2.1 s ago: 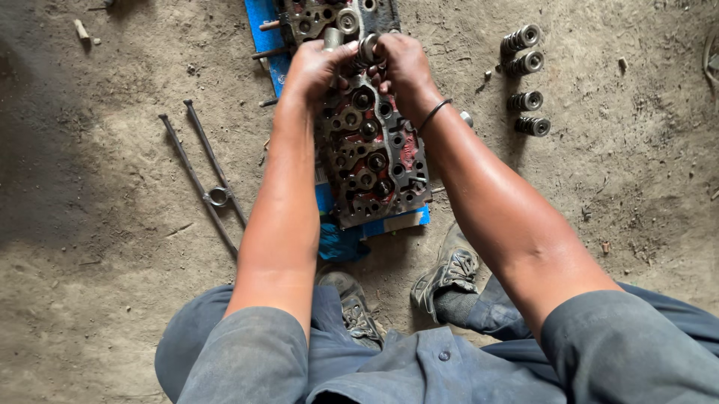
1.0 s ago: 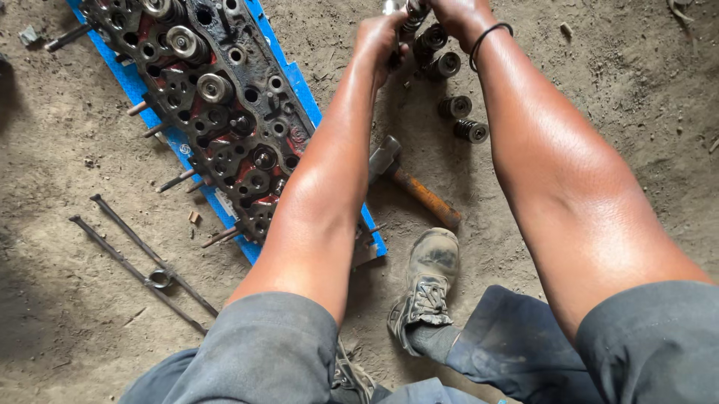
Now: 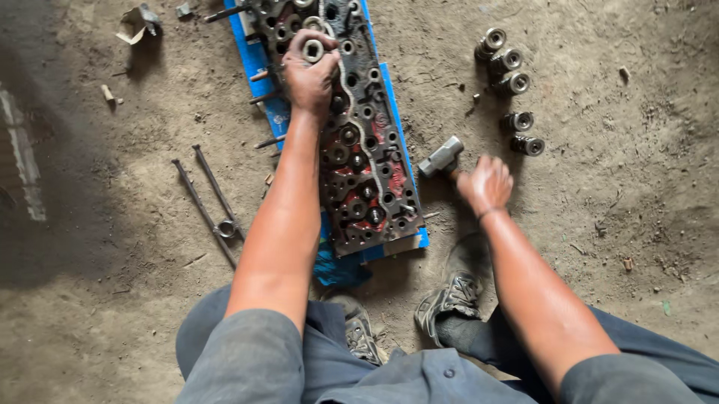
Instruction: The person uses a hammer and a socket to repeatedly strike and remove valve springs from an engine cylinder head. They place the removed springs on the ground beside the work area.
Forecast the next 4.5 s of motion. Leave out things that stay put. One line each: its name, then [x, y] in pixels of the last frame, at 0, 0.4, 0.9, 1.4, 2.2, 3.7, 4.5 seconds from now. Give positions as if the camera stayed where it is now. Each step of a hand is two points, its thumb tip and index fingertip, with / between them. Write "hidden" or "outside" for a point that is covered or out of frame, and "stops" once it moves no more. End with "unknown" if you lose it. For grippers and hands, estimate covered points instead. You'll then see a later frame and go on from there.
small sledgehammer with wooden handle: [452, 166] [454, 176] [388, 94] [360, 35] outside [459, 162] [459, 162]
long steel socket: [313, 50] [317, 45] [321, 43] [316, 43] [309, 17] [243, 47] [278, 59]
left hand: [340, 53]/[332, 49] [334, 49]/[332, 50] [341, 40]/[330, 48] [333, 37]/[325, 43] [323, 19]/[318, 23] [266, 23]/[270, 32] [306, 66]/[306, 69]
right hand: [468, 168]/[480, 156] [456, 193]/[472, 183] [382, 126]/[389, 131] [342, 82]/[350, 85] [439, 46]/[437, 74] [326, 50]/[323, 27] [310, 53]/[317, 56]

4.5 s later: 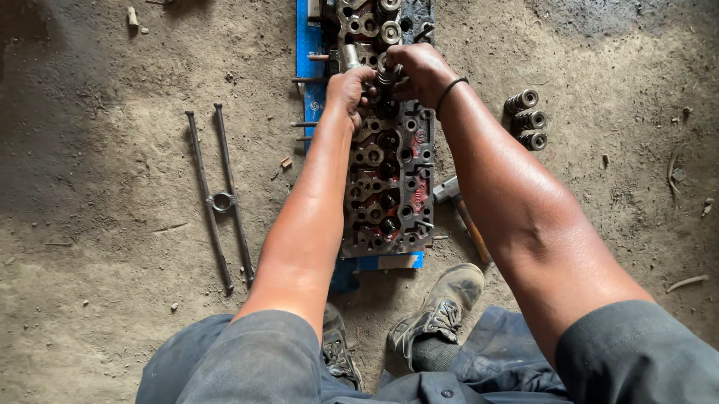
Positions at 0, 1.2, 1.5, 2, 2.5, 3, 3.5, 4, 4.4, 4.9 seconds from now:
small sledgehammer with wooden handle: [462, 211] [462, 211] [462, 211] [462, 211] [462, 211] [462, 211] [473, 184] [478, 125] [479, 120] [479, 115]
long steel socket: [349, 57] [496, 63] [502, 67] [522, 81] [511, 82] [471, 72] [390, 68] [381, 60] [389, 75] [405, 48]
steel valve spring with retainer: [386, 68] [509, 91] [505, 96] [500, 110] stops
left hand: [372, 72]/[370, 75] [511, 82]/[503, 90] [511, 86]/[503, 91] [535, 99]/[527, 98] [530, 99]/[522, 95] [490, 91]/[480, 90] [414, 82]/[404, 81] [403, 68]/[395, 72] [413, 83]/[403, 81] [429, 48]/[422, 51]
right hand: [388, 61]/[390, 66] [533, 83]/[527, 90] [524, 90]/[517, 95] [521, 122]/[514, 126] [524, 128]/[517, 124] [511, 162]/[513, 162] [490, 207]/[501, 201] [495, 123]/[504, 128] [505, 97]/[499, 98] [489, 90]/[484, 92]

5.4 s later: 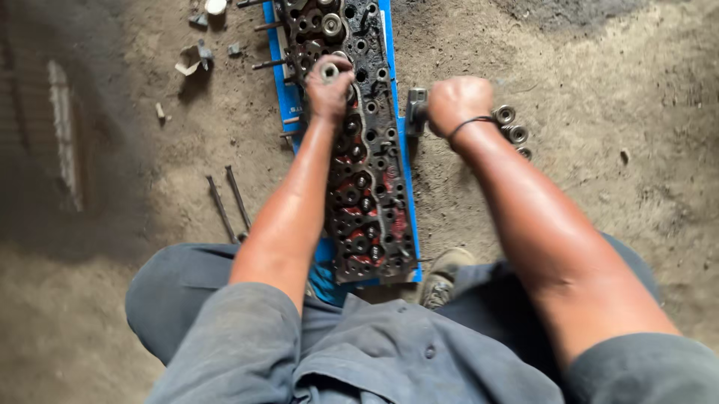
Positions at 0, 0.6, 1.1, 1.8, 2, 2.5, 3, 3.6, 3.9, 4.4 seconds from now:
small sledgehammer with wooden handle: [425, 112] [404, 141] [332, 100] [345, 97] [337, 104] [432, 56] [427, 84] [421, 159] [423, 161] [437, 153]
long steel socket: [329, 73] [332, 70] [335, 66] [330, 65] [332, 70] [331, 64] [334, 55] [282, 41] [287, 37] [315, 45]
steel valve spring with retainer: [348, 63] [348, 63] [348, 63] [348, 63] [348, 63] [348, 63] [348, 63] [348, 63] [348, 63] [361, 71]
left hand: [350, 74]/[348, 67] [345, 71]/[342, 68] [343, 66]/[337, 68] [339, 59]/[333, 58] [340, 56]/[340, 61] [337, 57]/[338, 46] [338, 55]/[332, 33] [315, 37]/[316, 34] [317, 53]/[313, 49] [333, 69]/[330, 67]
right hand: [434, 112]/[443, 112] [404, 166]/[416, 164] [351, 141]/[354, 136] [356, 134]/[360, 131] [354, 135]/[358, 134] [403, 48]/[407, 55] [414, 123]/[416, 125] [423, 180]/[436, 173] [430, 164]/[439, 163] [347, 63]/[347, 69]

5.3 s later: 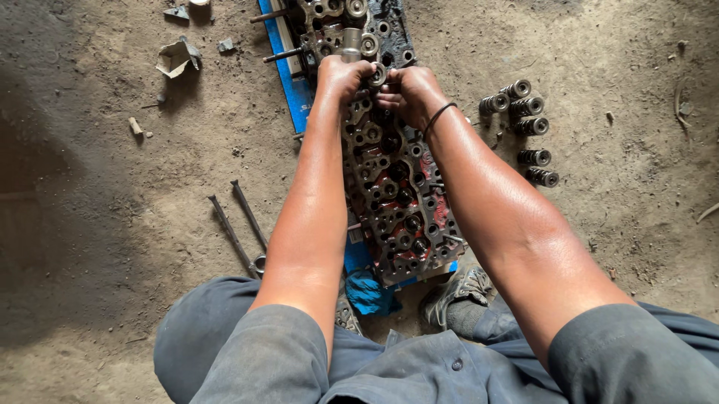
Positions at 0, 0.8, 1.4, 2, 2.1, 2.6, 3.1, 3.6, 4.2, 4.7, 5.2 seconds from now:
long steel socket: [352, 44] [357, 37] [446, 25] [471, 37] [457, 39] [375, 45] [385, 50] [396, 49] [401, 53] [380, 48] [385, 46]
steel valve spring with retainer: [377, 75] [381, 71] [465, 57] [511, 40] [501, 50] [506, 63] [523, 58] stops
left hand: [370, 71]/[364, 67] [377, 62]/[369, 58] [472, 36]/[462, 41] [494, 56]/[480, 57] [483, 60]/[469, 60] [405, 69]/[394, 67] [401, 78]/[386, 72] [414, 75]/[402, 71] [419, 78]/[407, 72] [401, 72]/[386, 62] [408, 69]/[394, 60]
right hand: [393, 72]/[387, 77] [390, 73]/[380, 76] [486, 38]/[476, 47] [516, 40]/[517, 39] [508, 46]/[510, 46] [515, 43]/[521, 33] [391, 74]/[389, 65] [396, 71]/[401, 65] [395, 73]/[401, 68] [397, 73]/[396, 63] [454, 63]/[459, 60]

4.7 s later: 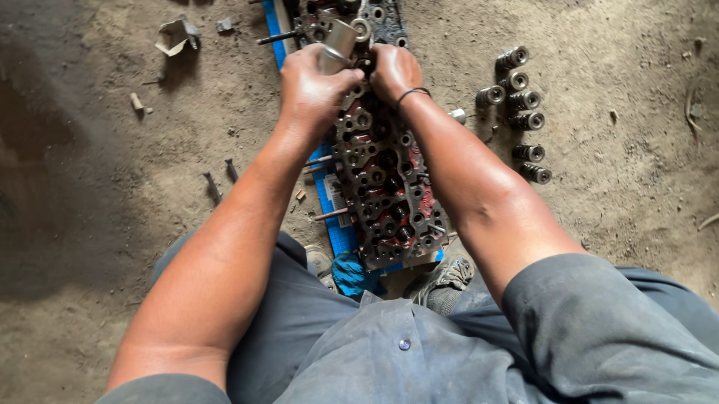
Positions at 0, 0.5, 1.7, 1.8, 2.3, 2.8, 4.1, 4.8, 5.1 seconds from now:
small sledgehammer with wooden handle: [457, 117] hidden [460, 147] [461, 147] [501, 118] [386, 53] [535, 10] [457, 177] [455, 178]
long steel socket: [337, 46] [339, 45] [365, 15] [367, 22] [382, 33] [355, 23] outside outside outside
left hand: [360, 73]/[345, 61] [363, 72]/[350, 60] [392, 10]/[379, 14] [392, 19]/[379, 20] [402, 33]/[390, 12] [370, 25]/[368, 12] [362, 1]/outside outside/[341, 1] outside
right hand: [372, 69]/[373, 58] [431, 61]/[437, 58] [452, 169]/[473, 164] [456, 165]/[475, 161] [477, 130]/[496, 107] [381, 93]/[393, 90] [447, 66]/[467, 94] [461, 203]/[470, 199] [454, 205]/[467, 197]

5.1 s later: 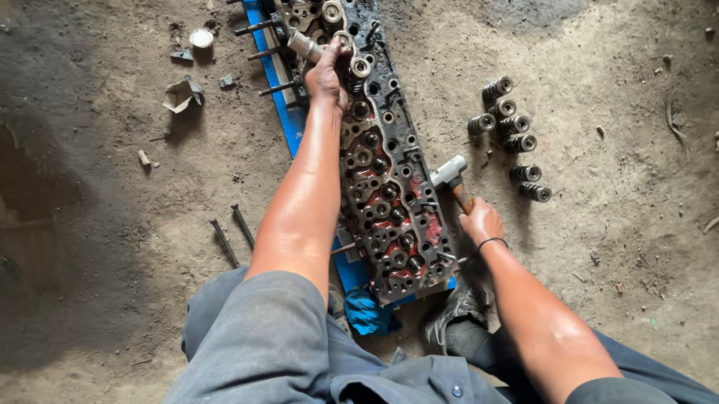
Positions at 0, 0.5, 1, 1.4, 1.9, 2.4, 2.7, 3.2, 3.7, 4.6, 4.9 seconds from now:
long steel socket: [304, 46] [296, 47] [322, 55] [329, 50] [332, 38] [456, 21] [457, 60] [459, 67] [516, 93] [323, 25] [336, 26]
steel valve spring with retainer: [359, 68] [359, 68] [362, 51] [365, 51] [381, 41] [494, 43] [489, 74] [476, 89] [480, 96] stops
left hand: [336, 43]/[337, 46] [326, 39]/[326, 45] [350, 68]/[346, 63] [356, 71]/[351, 71] [361, 56]/[357, 59] [471, 46]/[463, 50] [474, 76]/[468, 80] [474, 84]/[469, 86] [522, 114]/[515, 111] [355, 23]/[343, 26] [359, 22]/[353, 23]
right hand: [463, 215]/[475, 207] [397, 81]/[403, 65] [367, 63]/[362, 36] [364, 67]/[363, 37] [380, 56]/[376, 28] [495, 56]/[497, 37] [485, 83]/[494, 62] [493, 87]/[491, 71] [513, 116]/[503, 117] [484, 194]/[488, 192] [466, 213]/[479, 203]

